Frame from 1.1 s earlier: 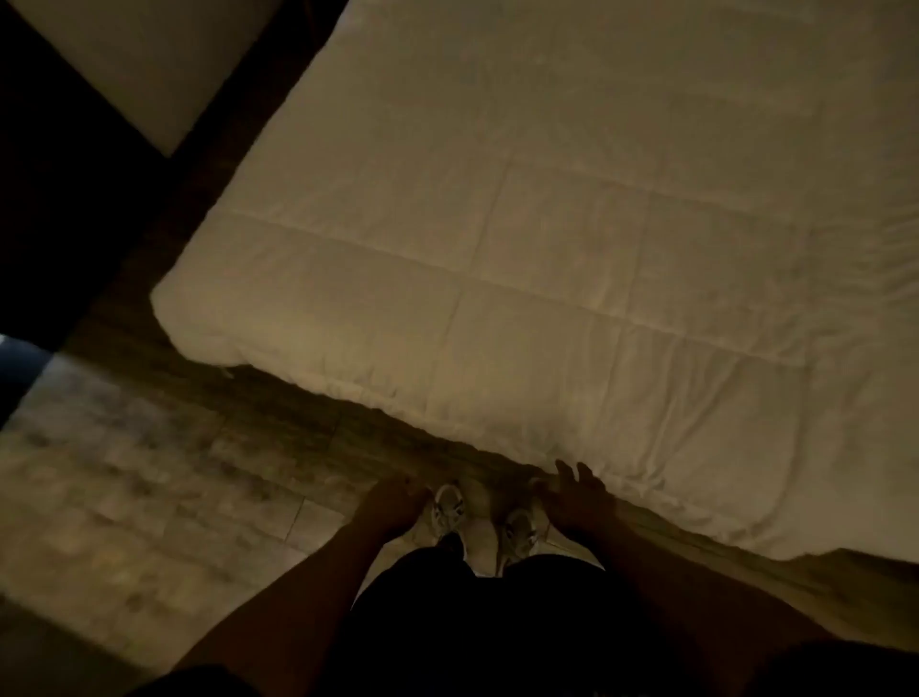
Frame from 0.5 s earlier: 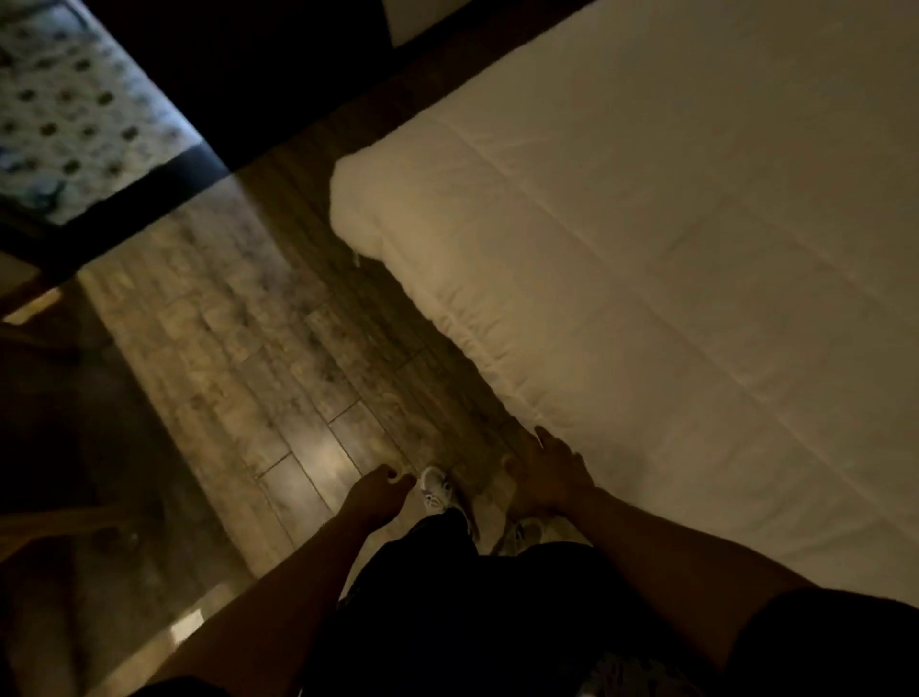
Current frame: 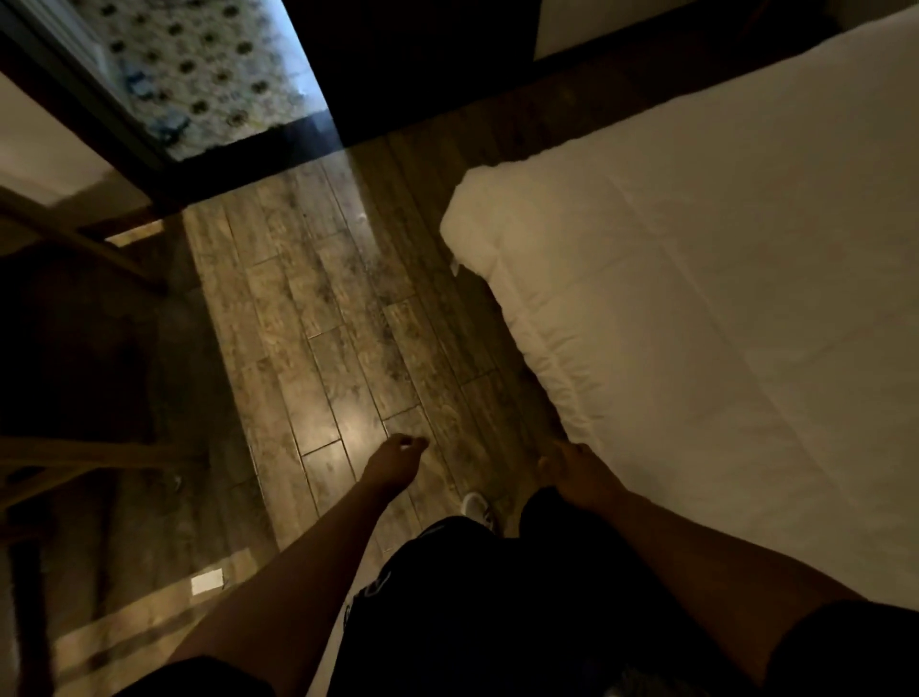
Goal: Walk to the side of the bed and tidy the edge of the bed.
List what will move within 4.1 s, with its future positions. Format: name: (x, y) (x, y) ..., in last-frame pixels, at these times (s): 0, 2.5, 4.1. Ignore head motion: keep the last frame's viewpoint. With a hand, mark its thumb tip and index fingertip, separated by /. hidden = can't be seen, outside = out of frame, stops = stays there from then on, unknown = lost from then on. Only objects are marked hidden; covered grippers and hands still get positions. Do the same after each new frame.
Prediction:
left hand: (426, 427)/(416, 441) outside/(392, 11) outside
right hand: (536, 454)/(556, 451) outside outside

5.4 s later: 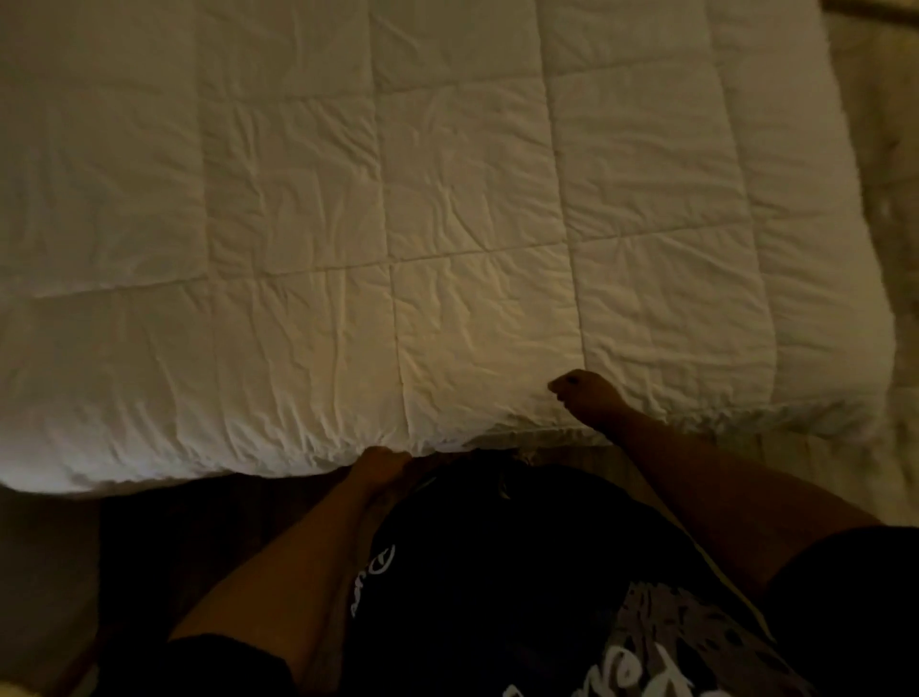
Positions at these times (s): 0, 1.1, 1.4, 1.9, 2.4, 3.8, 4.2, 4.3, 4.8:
white quilt: (416, 201) (416, 201) (416, 201) (632, 183) (640, 228) (491, 146) (399, 226) (409, 248) (407, 236)
left hand: (406, 455)/(403, 466) (719, 377)/(693, 373) (850, 402)/(826, 386) (876, 420)/(891, 395) (916, 439)/(904, 404) (553, 278)/(563, 251) (424, 392)/(420, 370) (428, 405)/(418, 384) (434, 334)/(416, 332)
right hand: (547, 382)/(553, 391) (794, 409)/(784, 417) (863, 433)/(856, 440) (877, 417)/(848, 422) outside/(912, 408) (575, 387)/(575, 328) (489, 488)/(457, 430) (483, 494)/(448, 442) (495, 381)/(496, 385)

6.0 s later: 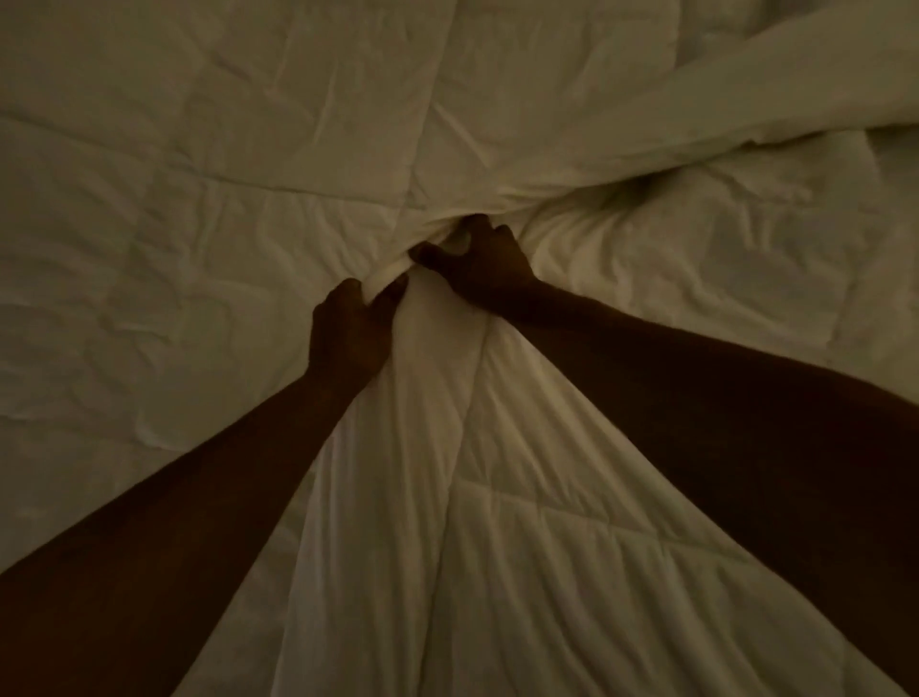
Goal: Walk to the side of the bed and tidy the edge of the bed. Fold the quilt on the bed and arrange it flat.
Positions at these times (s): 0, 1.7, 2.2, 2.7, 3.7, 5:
white quilt: (431, 187) (705, 69) stops
left hand: (394, 275)/(368, 301) outside outside outside unknown
right hand: (412, 246)/(468, 211) outside outside outside unknown

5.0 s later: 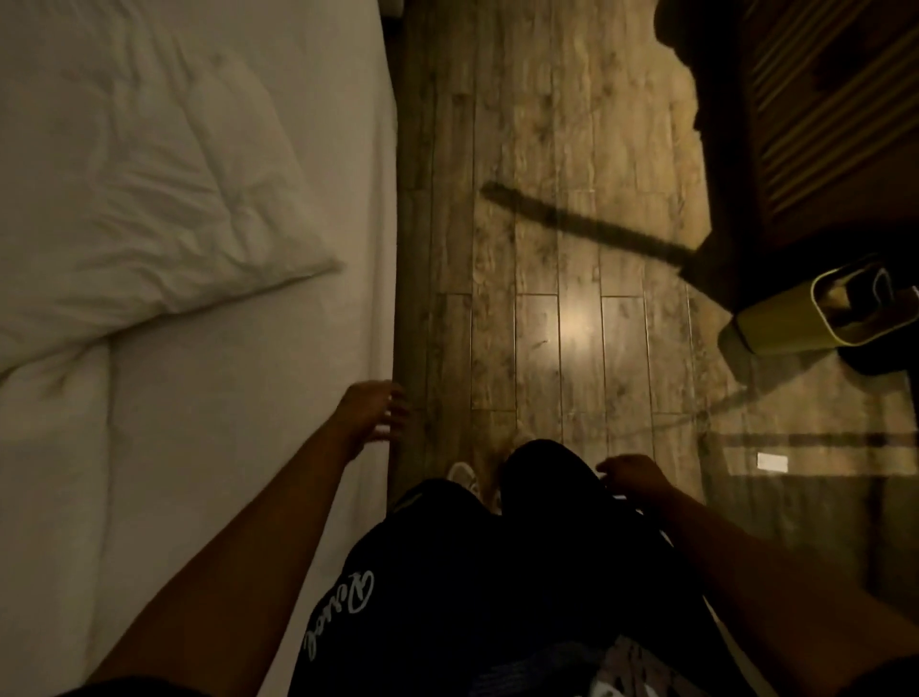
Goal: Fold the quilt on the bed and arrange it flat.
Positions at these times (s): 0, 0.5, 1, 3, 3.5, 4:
left hand: (400, 377)/(406, 386) (404, 240)/(409, 252) (386, 161)/(393, 170) outside outside outside
right hand: (607, 471)/(605, 477) (578, 226)/(573, 237) (518, 45)/(513, 59) outside outside outside

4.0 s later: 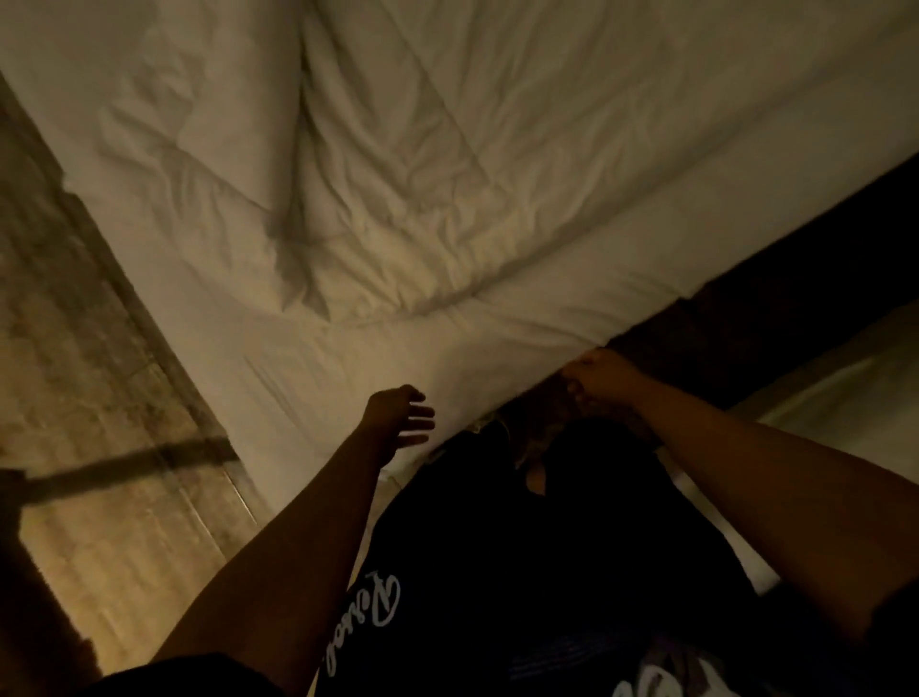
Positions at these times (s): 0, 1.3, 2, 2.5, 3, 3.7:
white quilt: (431, 115) (431, 115) (358, 64) (374, 42) (416, 11) outside
left hand: (422, 388)/(429, 398) (411, 313)/(423, 319) (229, 255)/(241, 280) (289, 243)/(285, 252) (400, 249)/(390, 251) (599, 248)/(584, 230)
right hand: (573, 371)/(571, 381) (445, 234)/(452, 243) (187, 236)/(182, 193) (243, 216)/(238, 191) (337, 174)/(322, 169) (633, 146)/(620, 157)

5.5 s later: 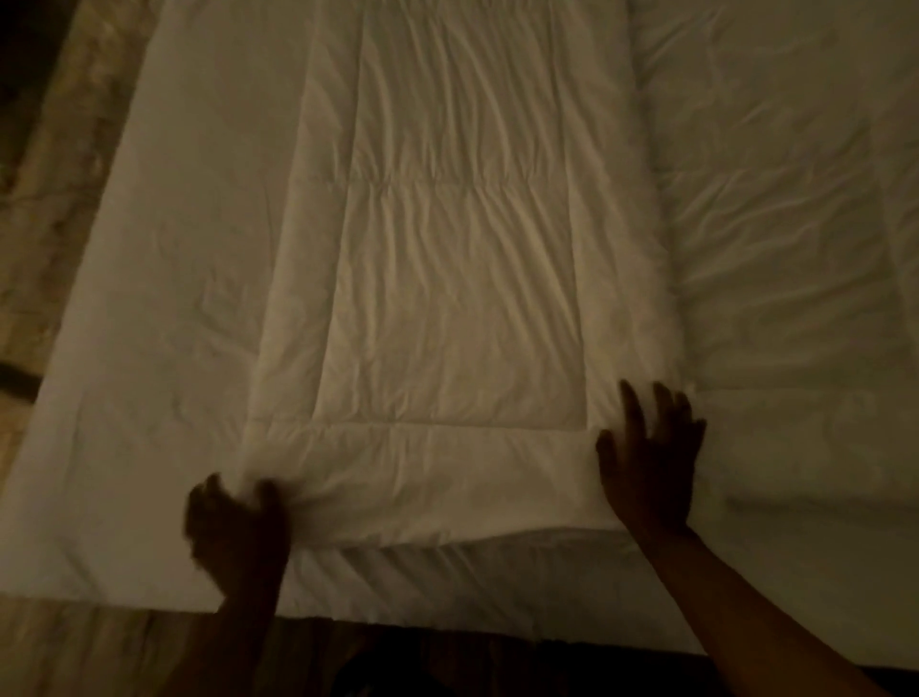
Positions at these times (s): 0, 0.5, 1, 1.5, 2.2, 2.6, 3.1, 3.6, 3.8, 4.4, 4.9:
white quilt: (589, 230) (621, 270) (671, 251) (696, 223) outside outside outside (880, 126) (847, 109) (629, 178) (540, 217)
left hand: (268, 474)/(216, 482) (396, 479)/(354, 455) (560, 471)/(540, 421) (586, 497)/(562, 462) outside outside outside outside outside (712, 247)/(669, 249) (352, 329)/(349, 338)
right hand: (614, 433)/(642, 389) (633, 482)/(647, 436) (649, 503)/(663, 461) (663, 515)/(659, 475) outside outside outside outside outside (738, 417)/(724, 335) (387, 489)/(366, 424)

